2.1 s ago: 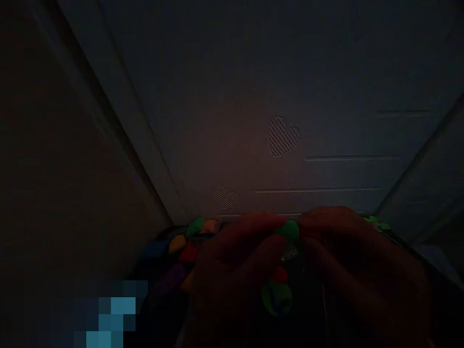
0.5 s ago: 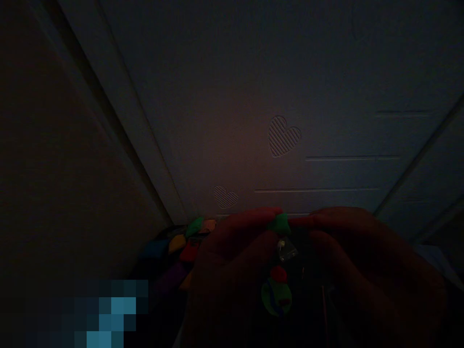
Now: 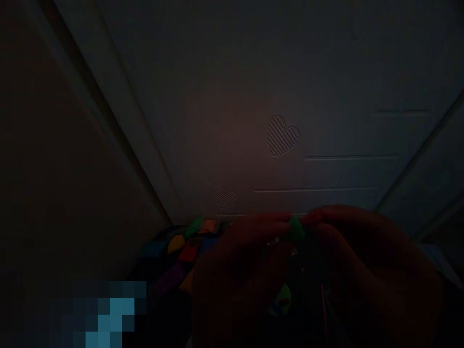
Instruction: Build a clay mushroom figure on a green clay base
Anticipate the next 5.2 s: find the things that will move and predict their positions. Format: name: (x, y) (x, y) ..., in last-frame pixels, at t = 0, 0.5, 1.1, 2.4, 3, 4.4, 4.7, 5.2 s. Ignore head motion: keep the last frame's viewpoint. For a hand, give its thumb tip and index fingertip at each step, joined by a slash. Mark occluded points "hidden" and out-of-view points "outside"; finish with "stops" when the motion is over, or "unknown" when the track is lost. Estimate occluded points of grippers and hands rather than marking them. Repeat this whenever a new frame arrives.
small green clay piece: (297, 228) (304, 229) (306, 230) (292, 228) (305, 235) (299, 237) (302, 235) (306, 246)
left hand: (291, 242)/(291, 234) (295, 246)/(305, 241) (296, 249)/(307, 244) (285, 242)/(281, 225) (286, 237)/(292, 228) (287, 245)/(289, 236) (283, 237)/(285, 228) (296, 261)/(300, 240)
right hand: (313, 232)/(317, 219) (313, 225)/(317, 213) (316, 229)/(321, 221) (308, 243)/(313, 208) (298, 250)/(294, 227) (302, 254)/(296, 228) (302, 251)/(297, 225) (303, 257)/(296, 236)

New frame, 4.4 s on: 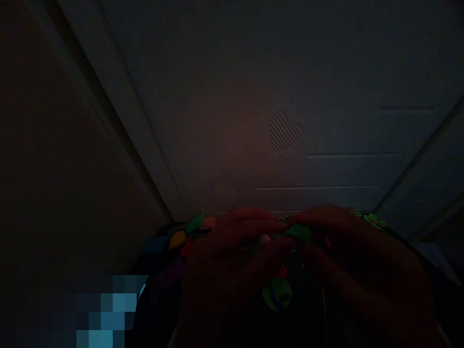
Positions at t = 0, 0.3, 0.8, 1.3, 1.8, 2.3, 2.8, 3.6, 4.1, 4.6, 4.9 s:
small green clay piece: (299, 233) (302, 231) (305, 242) (304, 245) (303, 250) (301, 252) (299, 242) (289, 223) stops
left hand: (287, 241)/(289, 231) (283, 233)/(285, 224) (296, 257)/(299, 236) (302, 258)/(302, 237) (300, 260)/(307, 238) (304, 265)/(311, 244) (300, 259)/(304, 231) (280, 239)/(287, 220) (277, 239)/(289, 223) (278, 243)/(292, 225) (280, 242)/(293, 226)
right hand: (301, 250)/(296, 224) (301, 247)/(297, 221) (303, 253)/(296, 232) (301, 252)/(299, 221) (306, 256)/(300, 220) (306, 263)/(299, 227) (298, 252)/(298, 219) (304, 242)/(297, 224) (300, 240)/(296, 223) (302, 239)/(299, 228) (304, 238)/(297, 225)

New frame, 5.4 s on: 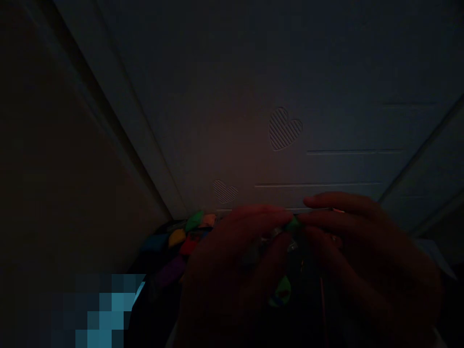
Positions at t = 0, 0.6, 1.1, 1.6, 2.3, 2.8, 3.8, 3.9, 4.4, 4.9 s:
small green clay piece: (293, 225) (293, 230) (280, 231) (286, 230) (301, 236) (299, 230) (289, 227) stops
left hand: (281, 239)/(292, 219) (288, 239)/(288, 219) (278, 227)/(275, 216) (281, 225)/(289, 213) (285, 234)/(285, 225) (289, 240)/(287, 226) (282, 228)/(284, 219) (283, 231)/(289, 221) (285, 234)/(288, 224) (284, 227)/(285, 220)
right hand: (311, 235)/(305, 219) (313, 228)/(299, 211) (307, 248)/(304, 229) (300, 250)/(295, 230) (304, 244)/(295, 228) (298, 248)/(292, 220) (305, 242)/(299, 224) (305, 241)/(300, 224) (301, 238)/(289, 216) (302, 244)/(298, 228)

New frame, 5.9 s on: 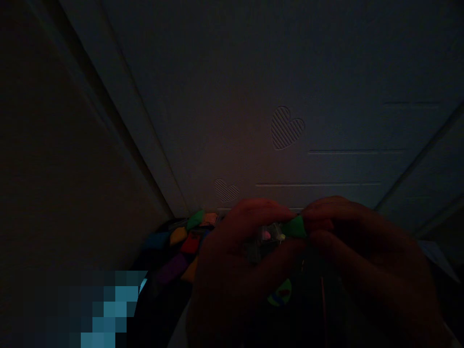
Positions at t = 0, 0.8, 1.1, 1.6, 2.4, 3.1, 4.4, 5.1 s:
small green clay piece: (295, 227) (288, 224) (287, 217) (288, 223) (294, 227) stops
left hand: (300, 241)/(298, 221) (286, 227)/(294, 217) (290, 225)/(289, 208) (296, 237)/(290, 217) (297, 238)/(295, 224) (299, 239)/(295, 219) (296, 244)/(292, 214) (296, 237)/(301, 220)
right hand: (307, 237)/(305, 222) (310, 248)/(306, 237) (302, 246)/(303, 233) (309, 237)/(312, 217) (313, 230)/(314, 218) (314, 230)/(315, 217) (317, 224)/(316, 219) (313, 225)/(311, 219)

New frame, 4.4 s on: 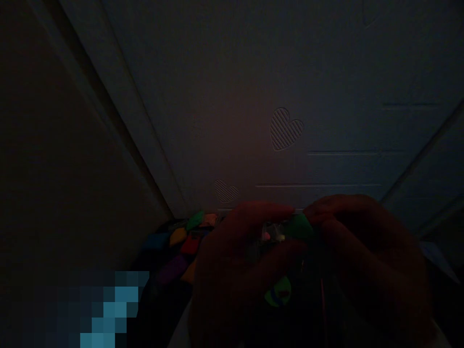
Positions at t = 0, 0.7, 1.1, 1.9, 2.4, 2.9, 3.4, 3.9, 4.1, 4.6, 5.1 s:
small green clay piece: (300, 227) (298, 226) (300, 225) (294, 225) (293, 223) (296, 224) (283, 218) (290, 220) (290, 222) (299, 230) (298, 232)
left hand: (297, 244)/(293, 214) (297, 236)/(301, 220) (300, 237)/(303, 226) (295, 235)/(298, 218) (295, 234)/(297, 218) (297, 235)/(300, 219) (285, 226)/(286, 218) (289, 234)/(280, 203) (288, 237)/(290, 214) (297, 248)/(305, 221) (298, 248)/(303, 227)
right hand: (317, 224)/(317, 218) (314, 225)/(312, 218) (318, 224)/(316, 219) (316, 228)/(316, 220) (308, 225)/(308, 220) (311, 226)/(310, 221) (316, 236)/(315, 202) (308, 233)/(302, 218) (311, 237)/(306, 222) (311, 238)/(309, 225) (312, 242)/(308, 226)

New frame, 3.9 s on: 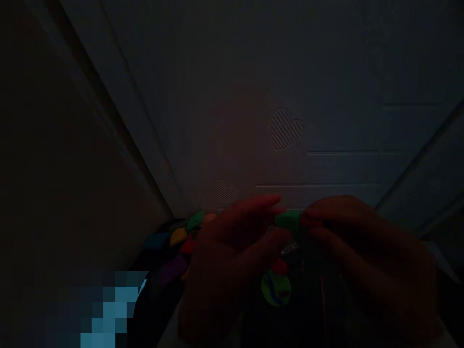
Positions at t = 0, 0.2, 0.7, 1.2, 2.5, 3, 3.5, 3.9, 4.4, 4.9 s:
small green clay piece: (289, 221) (289, 223) (298, 232) (297, 233) (289, 212) (278, 206) (278, 215) (284, 221) (283, 228) (292, 229)
left hand: (288, 235)/(279, 204) (287, 238)/(288, 215) (295, 249)/(304, 223) (297, 249)/(301, 228) (280, 220)/(266, 186) (270, 209)/(265, 198) (269, 210)/(269, 203) (278, 214)/(277, 204) (276, 212)/(276, 217) (283, 219)/(278, 220)
right hand: (307, 234)/(301, 219) (310, 238)/(304, 223) (310, 239)/(308, 227) (311, 243)/(307, 228) (302, 228)/(303, 213) (289, 227)/(290, 212) (297, 229)/(292, 219) (298, 232)/(293, 223) (299, 242)/(291, 221) (289, 248)/(286, 222)

